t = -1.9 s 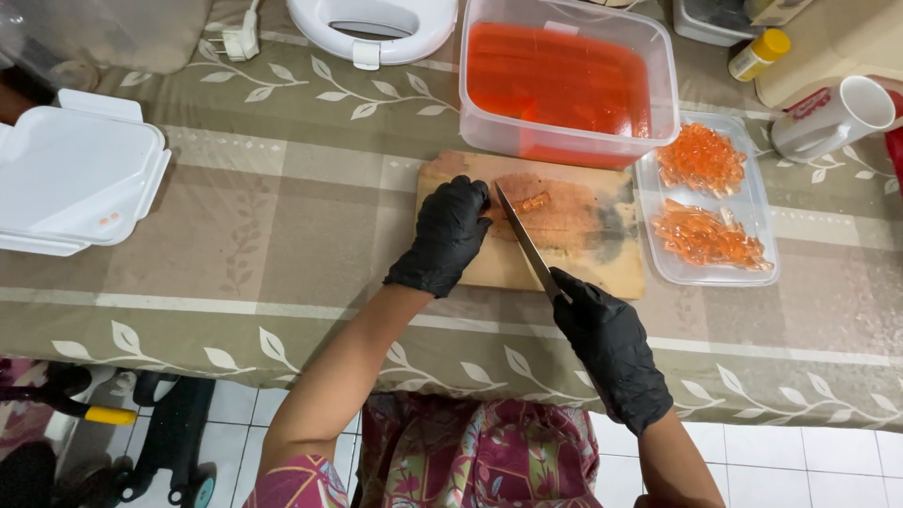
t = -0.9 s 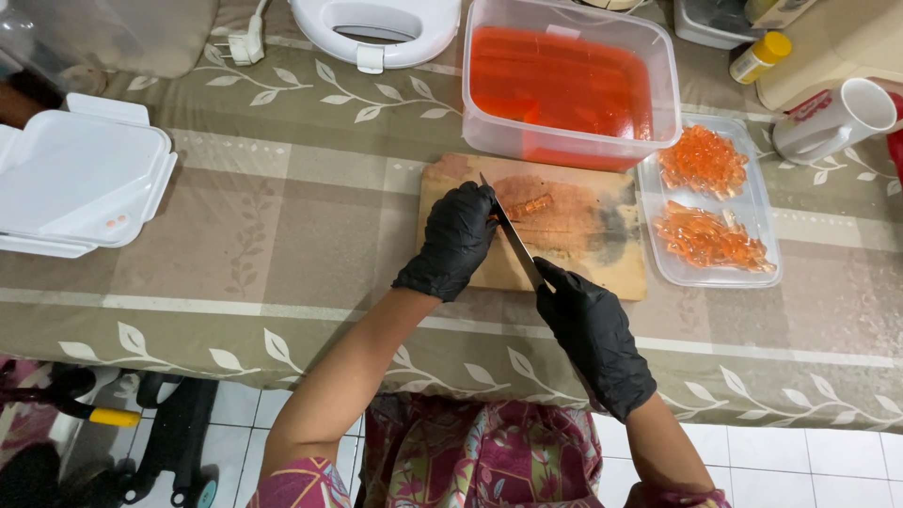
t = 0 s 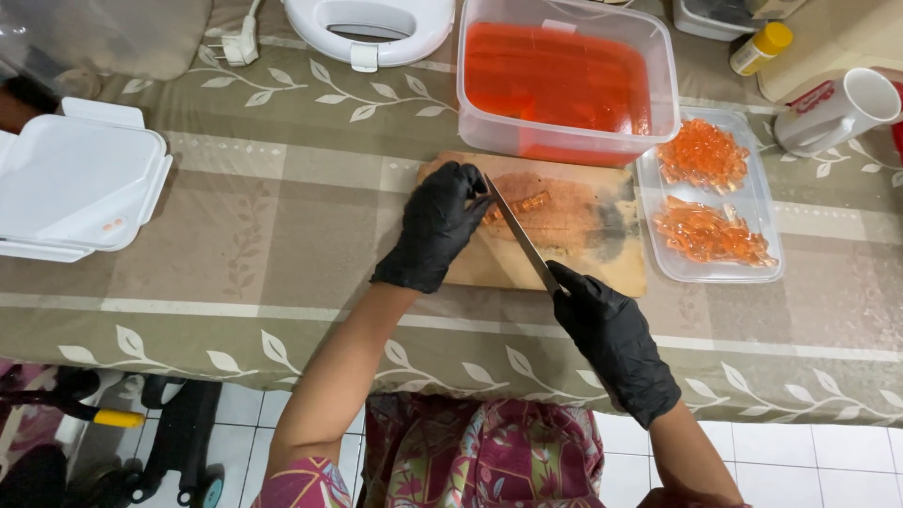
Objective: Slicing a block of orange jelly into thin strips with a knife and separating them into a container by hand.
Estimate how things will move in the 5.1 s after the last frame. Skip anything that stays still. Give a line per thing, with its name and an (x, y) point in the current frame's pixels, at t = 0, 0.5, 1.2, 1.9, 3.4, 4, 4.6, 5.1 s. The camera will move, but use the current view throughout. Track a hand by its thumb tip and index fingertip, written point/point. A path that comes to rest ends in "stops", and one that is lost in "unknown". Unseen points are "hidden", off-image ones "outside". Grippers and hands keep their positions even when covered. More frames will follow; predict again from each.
steel kitchen knife: (547, 279) (508, 252) (513, 255) (534, 263) stops
bunch of orange jelly strips: (516, 207) (513, 208) (511, 209) (517, 205) (594, 177) hidden hidden hidden
left hand: (492, 197)/(483, 188) (494, 207)/(490, 182) (494, 221)/(491, 189) (510, 220)/(499, 195) (591, 152)/(594, 166) (729, 141)/(732, 133) (704, 146)/(724, 141) (697, 143)/(730, 137)
right hand: (557, 299)/(553, 265) (544, 282)/(533, 257) (536, 272)/(512, 256) (540, 205)/(532, 180) (596, 196)/(596, 165) (741, 160)/(737, 141) (728, 146)/(723, 149) (722, 127)/(727, 135)

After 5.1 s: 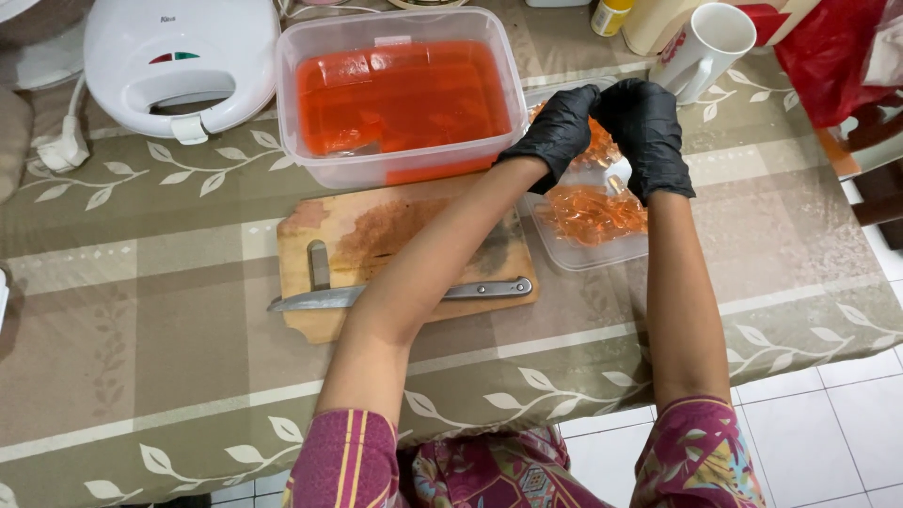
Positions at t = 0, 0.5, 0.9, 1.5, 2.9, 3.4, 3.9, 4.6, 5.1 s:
steel kitchen knife: (404, 295) (404, 295) (404, 295) (404, 295) (404, 295) (404, 295) (404, 295) (410, 297) (434, 286)
thin orange jelly strip: hidden hidden (618, 189) (631, 187) (441, 227) (403, 246) (407, 242) (393, 249) (393, 249)
left hand: (572, 119)/(602, 105) (603, 178)/(610, 164) (609, 185)/(614, 175) (615, 170)/(624, 160) (415, 227)/(403, 220) (392, 243)/(375, 240) (397, 230)/(378, 228) (371, 230)/(348, 212) (329, 212)/(311, 195)
right hand: (592, 96)/(600, 103) (629, 181)/(636, 167) (637, 196)/(633, 183) (642, 193)/(640, 180) (467, 230)/(463, 226) (424, 237)/(427, 239) (433, 239)/(447, 236) (441, 302)/(434, 281) (454, 294)/(444, 274)

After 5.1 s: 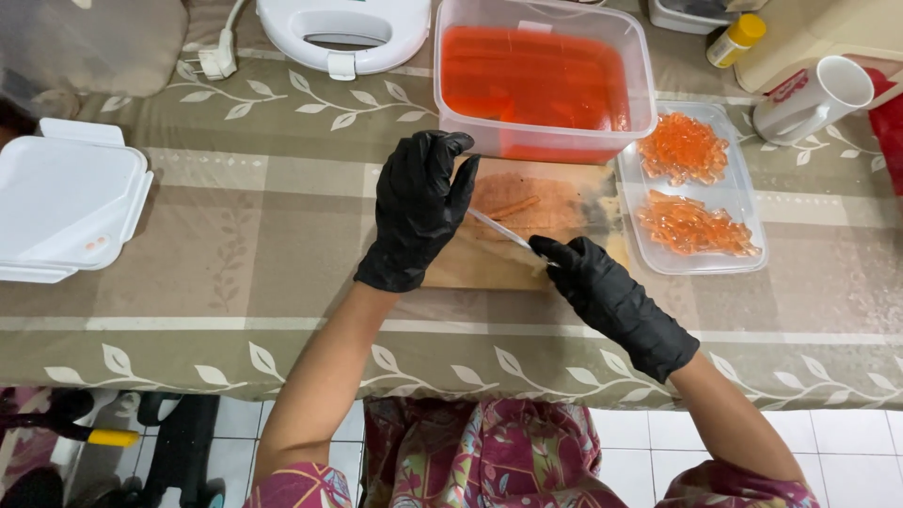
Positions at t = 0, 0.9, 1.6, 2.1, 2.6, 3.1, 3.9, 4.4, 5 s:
steel kitchen knife: (536, 251) (582, 269) (576, 271) (572, 271) (574, 274) (564, 277) (561, 277) (551, 276) (554, 281)
thin orange jelly strip: (508, 209) (522, 205) (527, 205) (523, 204) (522, 205) (524, 209) (516, 206) (515, 205) (508, 208)
left hand: (475, 159)/(466, 140) (517, 207)/(509, 196) (521, 198)/(512, 197) (515, 204)/(506, 196) (512, 210)/(502, 198) (515, 206)/(506, 198) (501, 213)/(493, 197) (505, 207)/(494, 201) (489, 219)/(481, 197)
right hand: (549, 264)/(540, 244) (590, 294)/(590, 257) (581, 301)/(585, 267) (573, 305)/(580, 272) (575, 303)/(581, 267) (572, 306)/(573, 266) (567, 309)/(571, 268) (557, 308)/(563, 266) (564, 312)/(564, 271)

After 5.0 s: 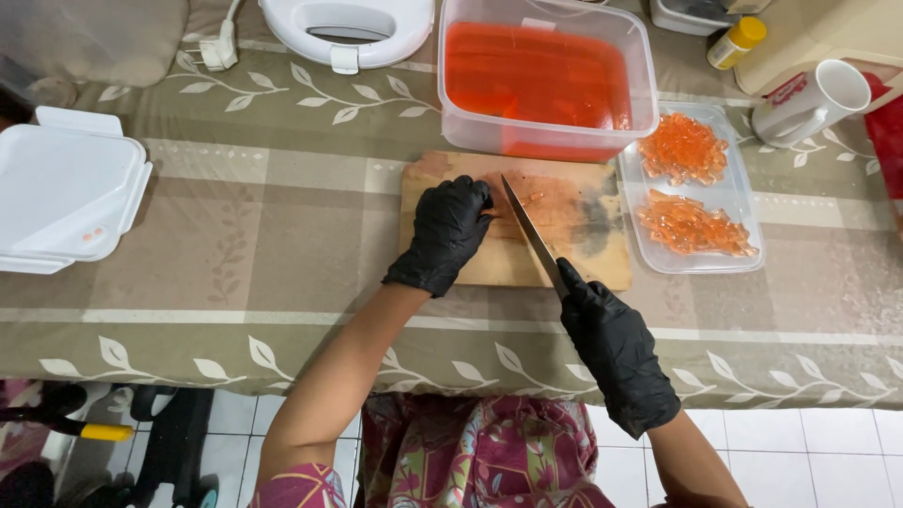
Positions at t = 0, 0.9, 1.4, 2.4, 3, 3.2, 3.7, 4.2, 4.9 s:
steel kitchen knife: (556, 279) (541, 272) (550, 277) (531, 273) (547, 275) (536, 266) (509, 241) (503, 244) (512, 247)
left hand: (491, 216)/(484, 195) (489, 215)/(481, 193) (475, 206)/(468, 186) (488, 213)/(479, 201) (486, 199)/(478, 182) (481, 165)/(472, 155) (484, 215)/(485, 191) (487, 208)/(483, 191) (491, 215)/(490, 190)
right hand: (565, 311)/(565, 269) (549, 309)/(556, 263) (561, 319)/(564, 272) (535, 308)/(551, 269) (548, 310)/(556, 263) (555, 293)/(543, 254) (540, 254)/(510, 240) (542, 264)/(511, 249) (526, 196)/(518, 170)

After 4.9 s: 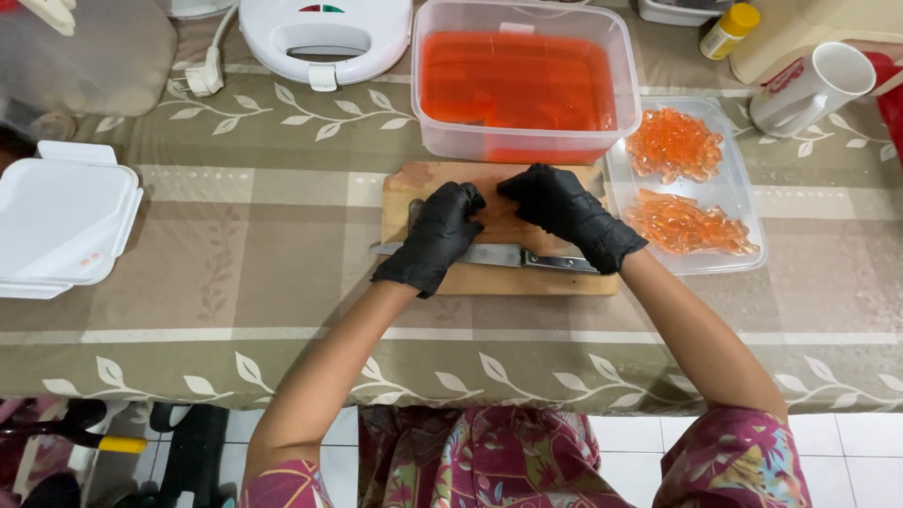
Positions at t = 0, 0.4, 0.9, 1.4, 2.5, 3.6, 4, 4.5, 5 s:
left hand: (483, 222)/(480, 197) (490, 222)/(484, 194) (492, 216)/(479, 192) (490, 214)/(479, 194) (645, 97)/(649, 125) (695, 136)/(711, 131) (530, 191)/(542, 179) (473, 216)/(486, 217) (561, 192)/(586, 168)
right hand: (513, 203)/(504, 178) (491, 207)/(487, 183) (477, 214)/(481, 192) (479, 216)/(477, 197) (645, 161)/(645, 126) (721, 156)/(727, 127) (721, 207)/(713, 190) (715, 202)/(711, 182) (728, 201)/(725, 181)

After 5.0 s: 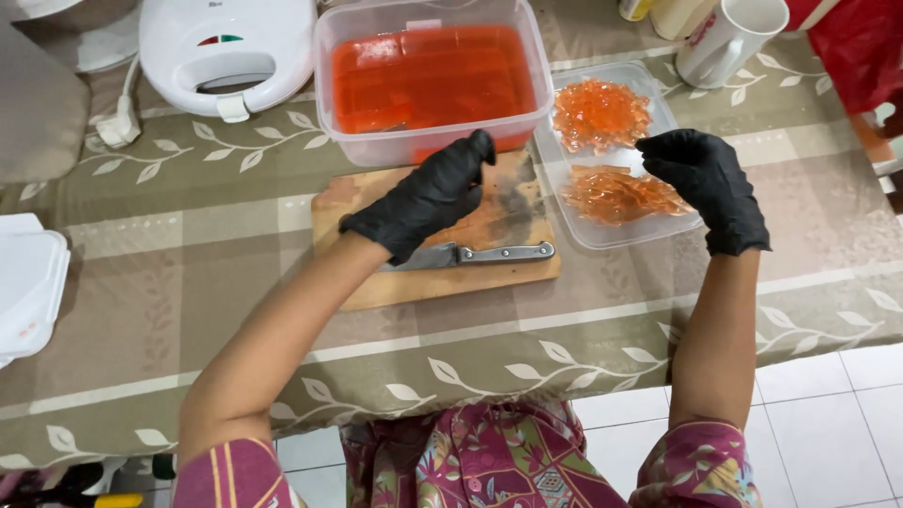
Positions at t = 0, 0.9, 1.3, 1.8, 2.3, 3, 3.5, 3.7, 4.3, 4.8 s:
thin orange jelly strip: hidden hidden hidden (617, 170) (629, 149) (549, 193) (428, 212) (419, 217) stops
left hand: (476, 185)/(492, 158) (607, 121)/(621, 106) (586, 173)/(595, 163) (594, 170)/(601, 161) (616, 157)/(621, 148) (553, 182)/(553, 175) (423, 227)/(428, 208) (413, 227)/(417, 210) (404, 224)/(401, 208) (405, 225)/(395, 199)
right hand: (645, 166)/(641, 146) (645, 169)/(647, 155) (638, 170)/(640, 156) (634, 168)/(638, 156) (644, 149)/(644, 141) (562, 186)/(560, 182) (441, 213)/(434, 197) (428, 208)/(428, 196) (434, 197)/(437, 179) (447, 263)/(442, 235)

